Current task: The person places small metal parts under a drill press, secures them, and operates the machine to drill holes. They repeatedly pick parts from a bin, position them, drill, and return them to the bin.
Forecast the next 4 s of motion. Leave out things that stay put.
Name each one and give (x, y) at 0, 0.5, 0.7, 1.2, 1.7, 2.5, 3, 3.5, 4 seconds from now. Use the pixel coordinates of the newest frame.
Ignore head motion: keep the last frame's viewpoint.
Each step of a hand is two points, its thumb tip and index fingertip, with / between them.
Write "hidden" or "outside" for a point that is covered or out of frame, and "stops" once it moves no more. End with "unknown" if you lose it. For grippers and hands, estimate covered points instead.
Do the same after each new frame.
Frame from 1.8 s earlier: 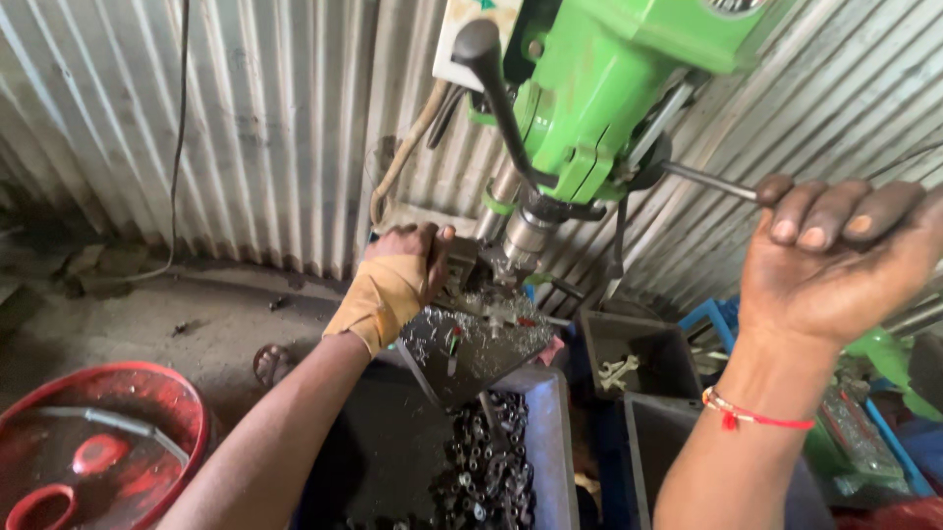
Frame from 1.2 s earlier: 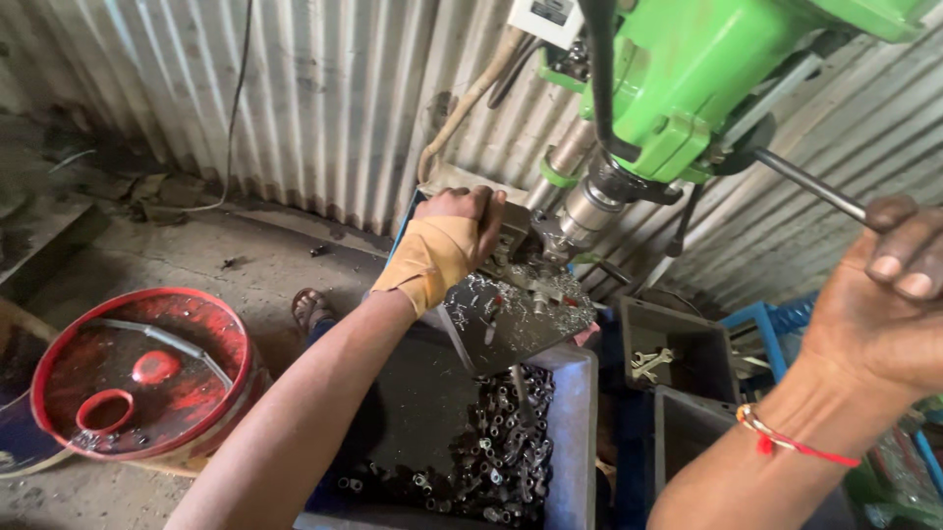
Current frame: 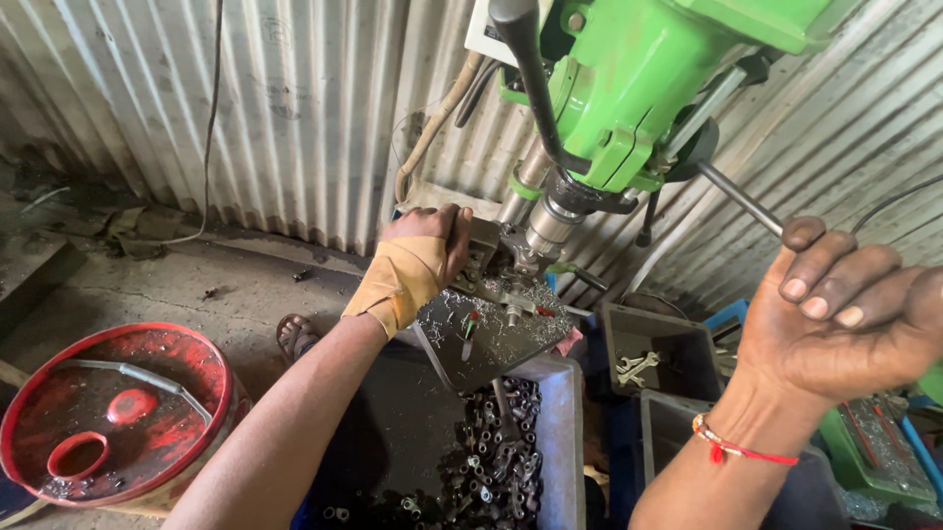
drill press feed handle with black knob: (751, 208) (750, 211) (747, 216) (836, 147) stops
small metal ring part: hidden hidden hidden (609, 334) (572, 348) hidden hidden hidden hidden
left hand: (468, 213)/(454, 227) (468, 212)/(454, 229) (468, 213)/(455, 228) (431, 292)/(411, 313) (397, 443)/(388, 429) (468, 520)/(486, 487) outside/(472, 501) outside/(452, 513) (422, 522)/(445, 523)
right hand: (936, 283)/(841, 333) (929, 293)/(827, 339) (912, 301)/(814, 348) (649, 324)/(619, 312) (609, 358)/(591, 352) (510, 501)/(492, 453) (509, 492)/(483, 456) (516, 494)/(486, 458) (515, 478)/(490, 462)

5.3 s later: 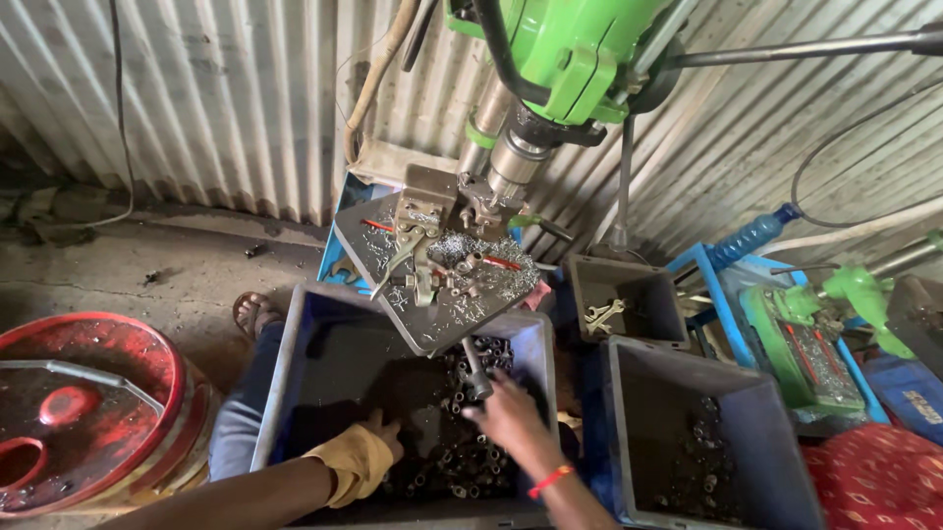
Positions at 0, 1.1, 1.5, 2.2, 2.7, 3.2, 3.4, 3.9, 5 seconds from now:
handful of small dark metal parts: hidden (392, 436) (507, 295) (465, 253) (453, 272) stops
handful of small dark metal parts: hidden hidden hidden (470, 408) (559, 354) (482, 254) (482, 250) (481, 254) hidden
small metal ring part: hidden hidden hidden hidden hidden hidden hidden (532, 255) (486, 218)
left hand: (373, 472)/(387, 455) (374, 460)/(403, 440) (514, 321)/(528, 310) (443, 266)/(458, 255) (412, 455)/(410, 432) (464, 399)/(473, 356) (481, 370)/(480, 321) (456, 408)/(469, 379) (417, 166)/(407, 158)
right hand: (465, 413)/(469, 375) (447, 414)/(441, 382) (450, 419)/(445, 384) (463, 418)/(463, 382) (532, 364)/(539, 349) (493, 275)/(488, 242) (493, 267)/(487, 235) (530, 266)/(525, 248) outside

